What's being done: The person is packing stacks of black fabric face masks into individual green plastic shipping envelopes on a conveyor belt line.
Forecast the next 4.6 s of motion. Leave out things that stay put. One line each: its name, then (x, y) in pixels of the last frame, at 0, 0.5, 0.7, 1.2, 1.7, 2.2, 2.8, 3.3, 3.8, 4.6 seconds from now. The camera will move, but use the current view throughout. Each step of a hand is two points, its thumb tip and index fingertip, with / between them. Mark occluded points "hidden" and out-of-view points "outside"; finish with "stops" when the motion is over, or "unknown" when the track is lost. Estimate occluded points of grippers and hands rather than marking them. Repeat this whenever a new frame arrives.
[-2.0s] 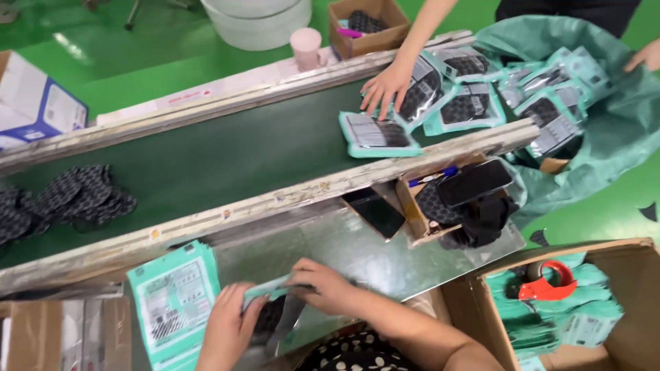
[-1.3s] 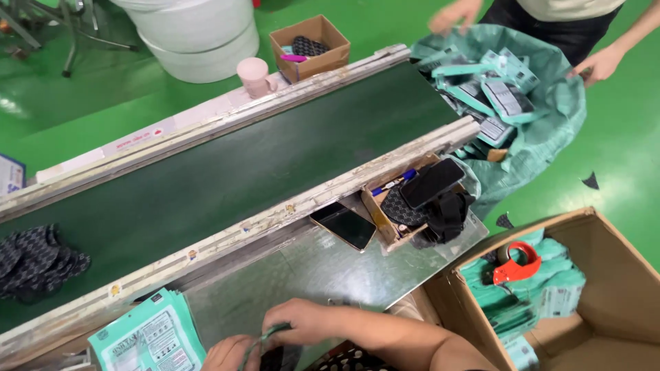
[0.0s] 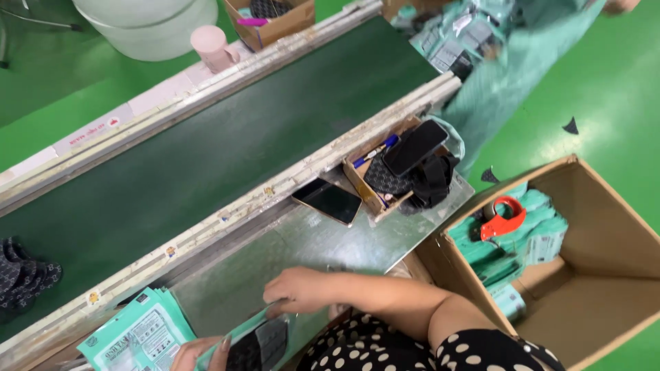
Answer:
green plastic pouch filled with masks: (258, 340) (391, 60) (454, 49) (454, 49) hidden hidden hidden hidden hidden hidden
stack of black patterned masks: (25, 276) (25, 276) (25, 276) (25, 276) (25, 276) (25, 276) (25, 276) (25, 276) (87, 216) (230, 328)
left hand: (223, 339)/(214, 342) (221, 340)/(211, 329) (237, 326)/(228, 311) (305, 295)/(301, 291) (299, 294)/(295, 291) (298, 298)/(291, 294) (294, 304)/(289, 298) (148, 232)/(77, 217) (141, 216)/(132, 195) (253, 343)/(223, 299)
right hand: (273, 319)/(281, 307) (397, 115)/(387, 112) (331, 213)/(328, 211) (285, 303)/(272, 291) (281, 301)/(268, 289) (283, 303)/(269, 290) (278, 305)/(264, 292) (272, 295)/(272, 291) (272, 291)/(272, 287) (280, 328)/(259, 279)

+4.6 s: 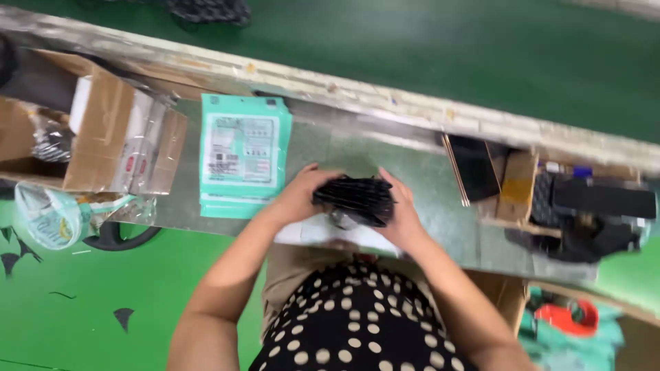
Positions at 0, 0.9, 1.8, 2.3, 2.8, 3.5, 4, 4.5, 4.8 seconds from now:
stack of black patterned masks: (356, 199) (369, 197) (384, 177) (371, 190) (336, 206) (335, 216) (329, 231) (337, 230) (344, 231)
green plastic pouch: (242, 147) (256, 138) (314, 177) (326, 201) (325, 210) (339, 211) (336, 223) (343, 224) (349, 225)
left hand: (335, 216)/(344, 164) (268, 105)/(264, 92) (335, 202)/(347, 197) (349, 185)/(348, 162) (342, 182)/(340, 178) (338, 189)/(329, 172) (342, 206)/(338, 195) (347, 211)/(343, 202) (345, 212)/(344, 204)
right hand: (362, 225)/(384, 175) (375, 203)/(376, 177) (368, 190)/(369, 181) (361, 221)/(357, 205) (353, 220)/(347, 211) (357, 223)/(354, 195) (358, 222)/(359, 197) (351, 216)/(351, 190) (352, 212)/(353, 202)

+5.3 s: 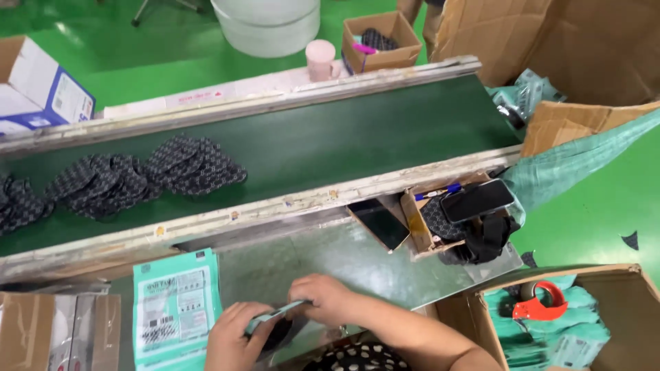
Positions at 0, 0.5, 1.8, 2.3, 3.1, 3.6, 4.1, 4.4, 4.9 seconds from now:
stack of black patterned masks: (278, 332) (267, 323) (400, 134) (400, 134) (400, 134) hidden hidden hidden hidden
green plastic pouch: (277, 325) (271, 322) (398, 132) (398, 132) (398, 132) hidden hidden hidden hidden
stack of black patterned masks: (196, 165) (196, 165) (196, 165) (196, 165) (196, 165) (286, 146) (306, 267) (307, 297) (289, 293)
left hand: (273, 319)/(268, 311) (251, 313)/(249, 309) unknown
right hand: (299, 314)/(297, 306) (300, 310)/(313, 297) (452, 173)/(450, 173) unknown

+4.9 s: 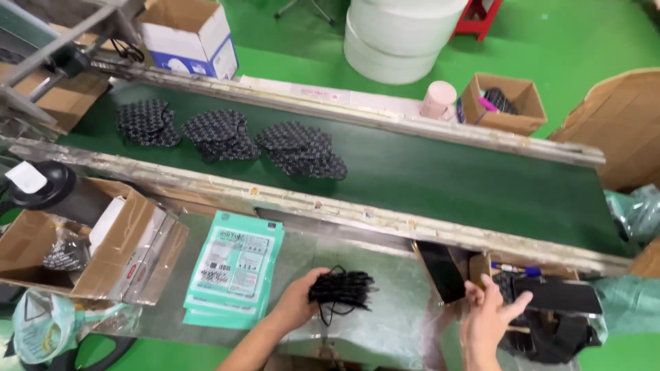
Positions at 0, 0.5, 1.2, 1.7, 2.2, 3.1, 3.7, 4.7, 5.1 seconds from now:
stack of black patterned masks: (341, 290) (356, 302) (344, 312) (407, 277) (479, 290) (362, 297) (325, 312) (314, 339) (317, 343)
green plastic pouch: (235, 262) (235, 262) (235, 262) (245, 260) (241, 266) (303, 277) (305, 316) (338, 333) (340, 336)
left hand: (321, 305)/(330, 274) (325, 306)/(338, 276) (329, 298)/(338, 275) (257, 238)/(252, 227) (255, 235)/(249, 228) (319, 316)/(332, 310) (328, 289)/(327, 290) (314, 302)/(309, 301) (319, 299)/(314, 300)
right hand: (495, 289)/(521, 297) (362, 331)/(398, 273) (346, 311)/(352, 283) (394, 291)/(406, 281) (457, 294)/(460, 293) (340, 316)/(340, 303) (334, 331)/(327, 317) (499, 317)/(522, 325) (452, 308)/(470, 288)

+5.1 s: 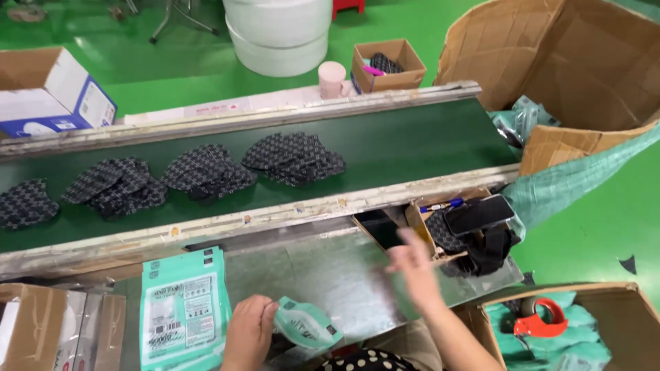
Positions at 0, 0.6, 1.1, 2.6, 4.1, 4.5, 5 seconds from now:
stack of black patterned masks: (284, 345) (292, 340) (292, 347) (276, 325) hidden hidden hidden
green plastic pouch: (301, 330) (299, 331) (297, 337) (288, 309) hidden hidden hidden
stack of black patterned masks: (294, 159) (294, 159) (294, 159) (294, 159) (293, 161) (314, 263) (314, 286)
left hand: (274, 305)/(270, 307) (290, 322)/(286, 311) (289, 320)/(285, 316) (268, 310)/(267, 298) (288, 181)/(292, 157) (295, 297)/(278, 240) (298, 305)/(296, 271)
right hand: (396, 261)/(406, 238) (312, 326)/(296, 295) (304, 322)/(304, 308) (316, 306)/(310, 299) (343, 265)/(340, 254) (326, 289)/(324, 253) (315, 300)/(315, 264)

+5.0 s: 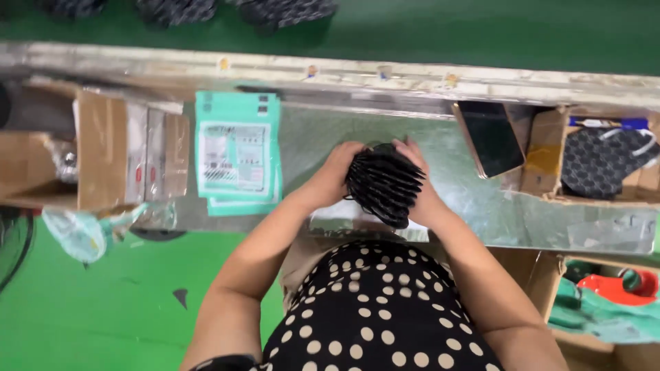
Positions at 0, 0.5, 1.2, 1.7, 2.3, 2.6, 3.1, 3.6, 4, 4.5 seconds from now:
stack of black patterned masks: (385, 185) (392, 176) (397, 180) (407, 183) (407, 189) (398, 172) (396, 179) (388, 182) (338, 226) (346, 234)
green plastic pouch: (237, 147) (232, 160) (244, 152) (244, 155) (242, 159) (253, 152) (306, 196) (330, 204) (327, 232) (347, 242)
left hand: (360, 191)/(367, 156) (250, 128)/(240, 121) (252, 118)/(237, 113) (250, 118)/(236, 116) (247, 119)/(229, 116) (278, 143)/(273, 132) (346, 196)/(346, 172) (341, 172)/(338, 157) (358, 177)/(361, 178) (366, 194)/(361, 188)
right hand: (381, 194)/(391, 155) (391, 191)/(387, 178) (404, 200)/(402, 181) (403, 192)/(401, 177) (405, 193)/(404, 176) (399, 199)/(395, 184) (364, 199)/(362, 181) (374, 197)/(372, 180) (362, 211)/(357, 195) (382, 196)/(384, 173)

